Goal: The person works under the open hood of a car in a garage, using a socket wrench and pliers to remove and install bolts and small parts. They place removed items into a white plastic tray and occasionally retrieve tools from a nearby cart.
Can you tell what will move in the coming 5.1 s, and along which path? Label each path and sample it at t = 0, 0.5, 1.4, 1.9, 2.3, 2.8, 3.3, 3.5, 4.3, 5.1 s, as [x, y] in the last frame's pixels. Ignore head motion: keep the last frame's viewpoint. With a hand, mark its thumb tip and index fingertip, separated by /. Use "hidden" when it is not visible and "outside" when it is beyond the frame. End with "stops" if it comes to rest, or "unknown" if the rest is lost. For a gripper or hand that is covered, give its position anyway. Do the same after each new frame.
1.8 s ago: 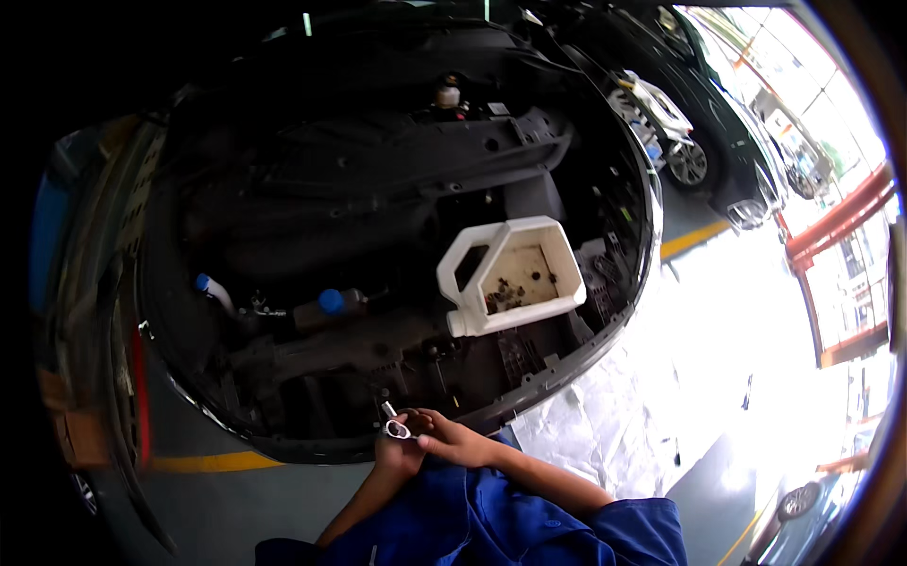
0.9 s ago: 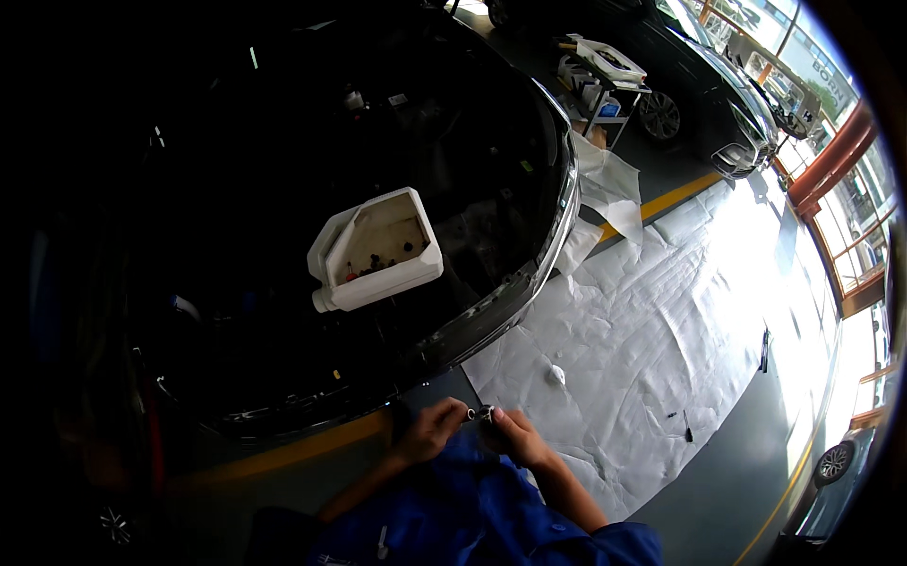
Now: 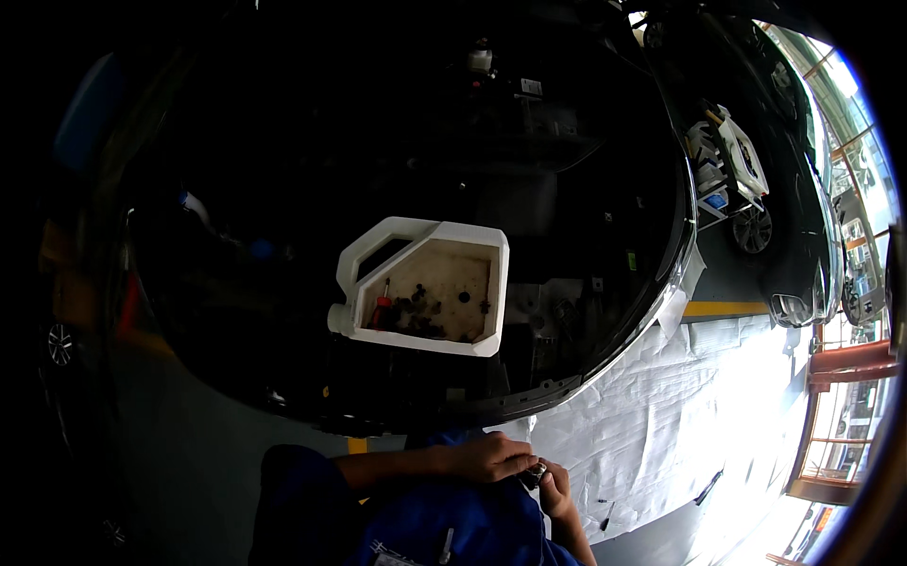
chrome ratchet socket wrench: [537, 473] [551, 423] [562, 358] [568, 359] [589, 355] [588, 364] [584, 364] [580, 361] [574, 357] [563, 312]
small dark bolt with clip: hidden hidden hidden hidden hidden hidden [441, 277] [443, 275] [457, 285] [494, 334]
left hand: [534, 464]/[528, 465] [520, 410]/[521, 390] [419, 314]/[415, 308] [434, 297]/[432, 294] [435, 283]/[434, 283] [408, 322]/[416, 318] [448, 281]/[445, 279] [438, 278]/[445, 272] [455, 290]/[460, 284] [480, 334]/[494, 321]
right hand: [540, 475]/[522, 465] [560, 420]/[535, 426] [576, 356]/[543, 366] [579, 357]/[551, 367] [607, 361]/[559, 346] [602, 369]/[558, 349] [596, 367]/[557, 351] [591, 365]/[552, 350] [581, 360]/[547, 345] [569, 319]/[565, 288]

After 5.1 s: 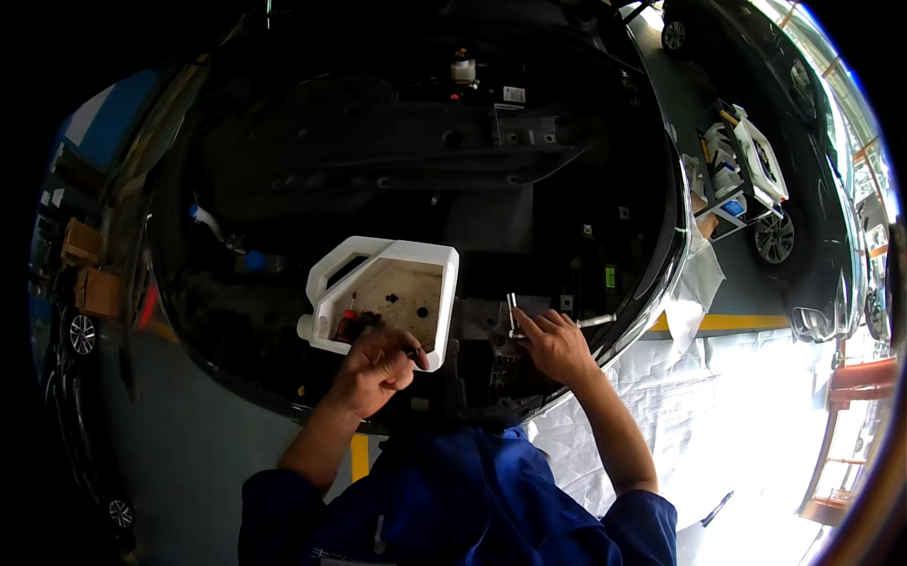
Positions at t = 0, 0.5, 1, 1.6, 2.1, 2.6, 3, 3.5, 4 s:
small dark bolt with clip: [412, 355] [487, 398] [493, 393] hidden hidden hidden hidden hidden hidden
left hand: [399, 353]/[413, 343] [474, 403]/[489, 399] [487, 396]/[502, 391] [507, 365]/[500, 360] [515, 348]/[513, 357] [510, 350]/[508, 358] [509, 350]/[508, 358] [506, 352]/[511, 357] [503, 357]/[510, 358]
right hand: [526, 340]/[519, 308] [534, 341]/[522, 323] [497, 402]/[500, 393] [517, 372]/[516, 365] [517, 373]/[517, 368] [514, 371]/[519, 373] [511, 370]/[516, 369] [508, 370]/[520, 374] [509, 375]/[512, 372]

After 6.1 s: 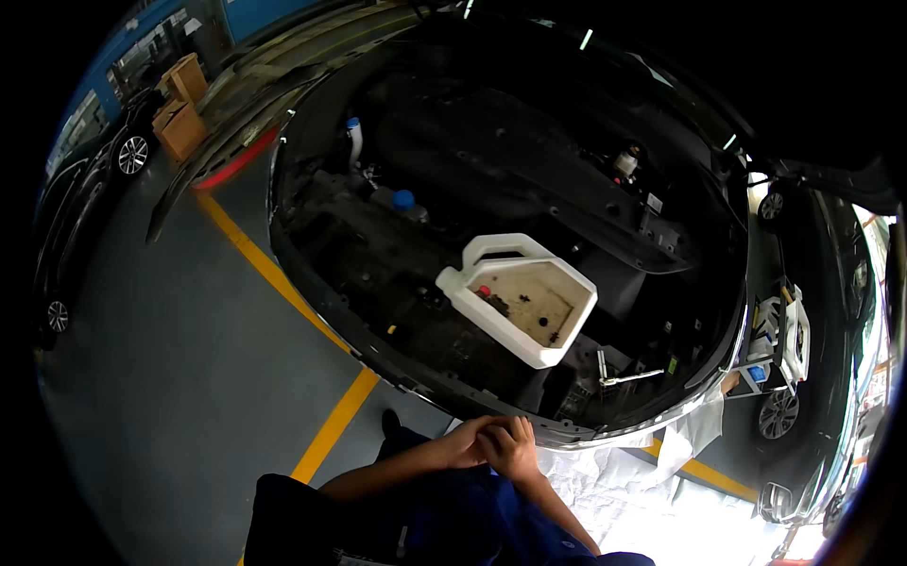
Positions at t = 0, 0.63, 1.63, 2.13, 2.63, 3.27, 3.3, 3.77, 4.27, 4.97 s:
left hand: [495, 418]/[510, 426] [313, 396]/[329, 385] [279, 249]/[282, 272] [284, 249]/[279, 264] [282, 248]/[276, 261] [286, 249]/[277, 261] [287, 249]/[277, 260] [285, 248]/[276, 258] [280, 269]/[289, 257] [357, 388]/[349, 397]
right hand: [487, 436]/[491, 428] [309, 400]/[306, 389] [312, 219]/[315, 218] [303, 225]/[304, 221] [302, 225]/[305, 224] [306, 227]/[310, 229] [307, 228]/[310, 230] [305, 227]/[309, 232] [299, 220]/[307, 223] [336, 402]/[349, 401]

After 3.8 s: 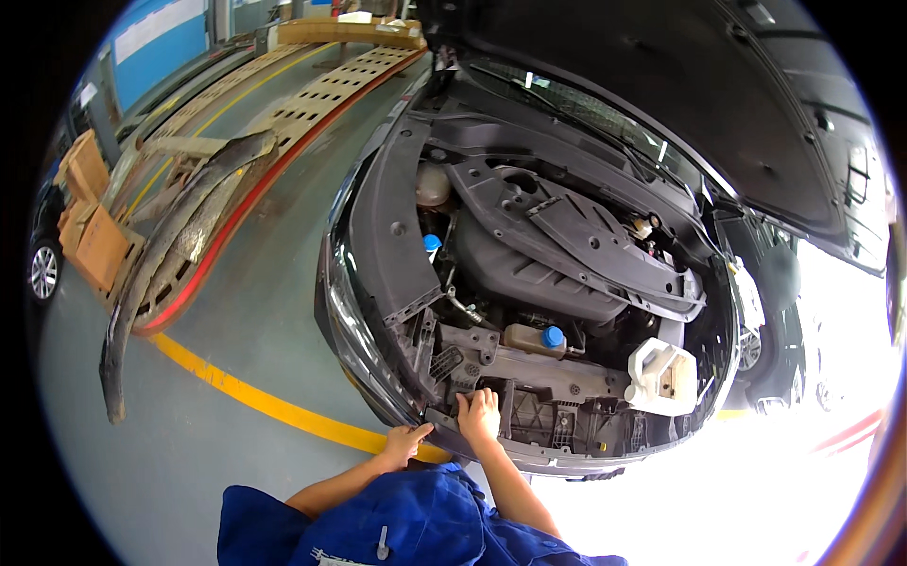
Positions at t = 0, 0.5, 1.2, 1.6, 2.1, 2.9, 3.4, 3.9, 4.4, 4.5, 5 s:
metal pliers: hidden hidden hidden hidden hidden hidden hidden hidden [755, 305] [751, 305] [774, 299]
small dark bolt with clip: hidden hidden hidden [620, 525] [693, 489] hidden hidden hidden [748, 300] [752, 298] hidden
left hand: [430, 424]/[418, 439] [413, 442]/[412, 425] [570, 497]/[561, 506] [622, 521]/[613, 526] [696, 486]/[692, 487] [734, 417]/[733, 419] [743, 366]/[742, 369] [740, 328]/[740, 331] [748, 298]/[747, 299] [752, 296]/[750, 297] [759, 278]/[758, 280]
right hand: [460, 397]/[469, 400] [447, 391]/[458, 391] [583, 514]/[584, 507] [627, 526]/[626, 526] [695, 488]/[691, 487] [738, 421]/[736, 418] [749, 368]/[750, 365] [748, 329]/[748, 327] [753, 305]/[755, 305] [751, 307]/[752, 308] [775, 299]/[773, 300]

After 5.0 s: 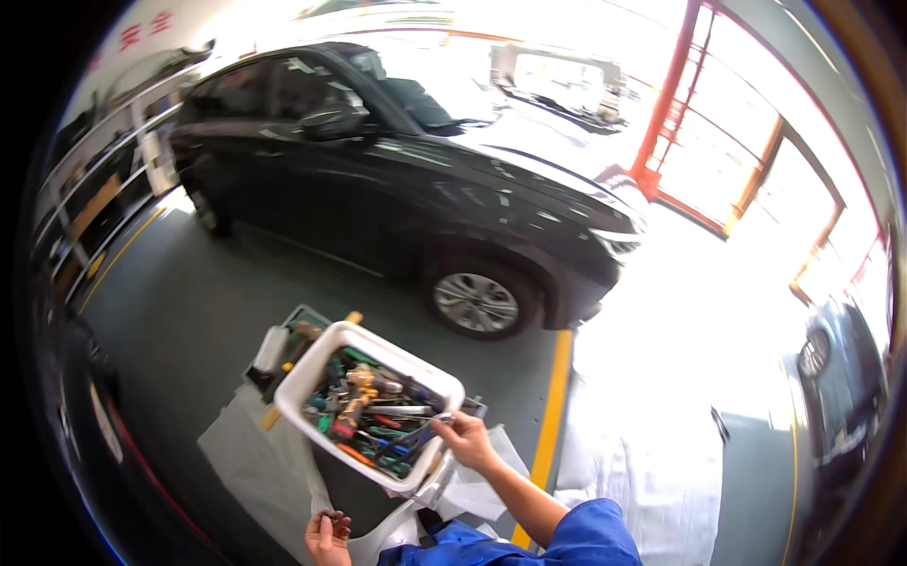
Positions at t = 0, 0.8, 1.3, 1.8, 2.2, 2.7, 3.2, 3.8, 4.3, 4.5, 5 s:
metal pliers: [431, 430] outside outside outside hidden hidden hidden hidden hidden hidden hidden
left hand: [326, 517]/[334, 510] outside outside outside unknown
right hand: [434, 424]/[432, 427] outside outside outside unknown

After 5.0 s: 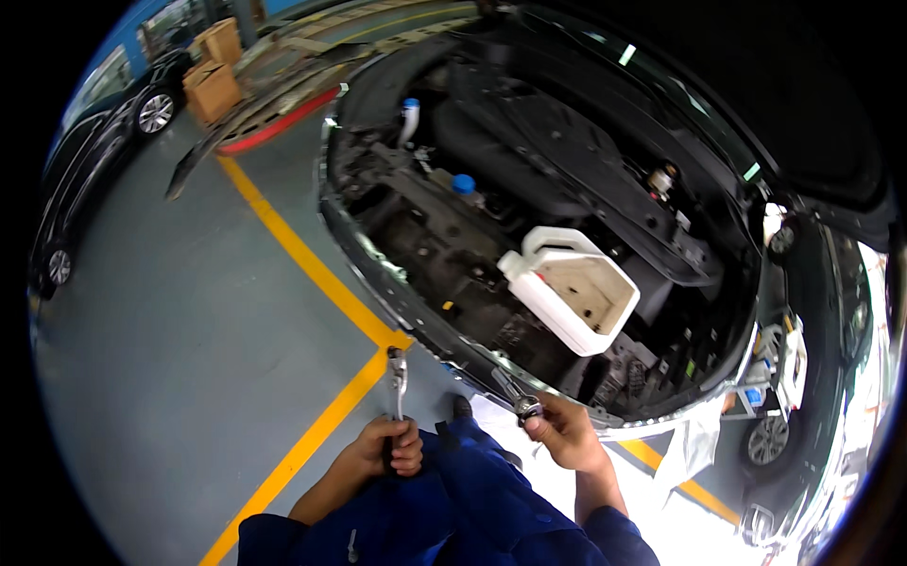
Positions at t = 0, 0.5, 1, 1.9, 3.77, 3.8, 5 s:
chrome ratchet socket wrench: [527, 409] [407, 387] [468, 373] [469, 389] [449, 373] [451, 373] [441, 391]
metal pliers: [397, 398] [340, 413] [356, 414] [378, 427] [387, 428] [387, 428] [377, 433]
small dark bolt with clip: [395, 352] [333, 368] [359, 379] [384, 391] [385, 394] [385, 394] [371, 406]
left hand: [397, 422]/[396, 446] [350, 436]/[352, 457] [378, 438]/[375, 459] [399, 457]/[387, 474] [401, 442]/[392, 457] [400, 442]/[392, 456] [396, 459]/[387, 473]
right hand: [524, 423]/[524, 416] [384, 404]/[385, 376] [408, 389]/[406, 373] [411, 407]/[411, 386] [397, 371]/[395, 371] [396, 373]/[394, 374] [384, 401]/[380, 397]

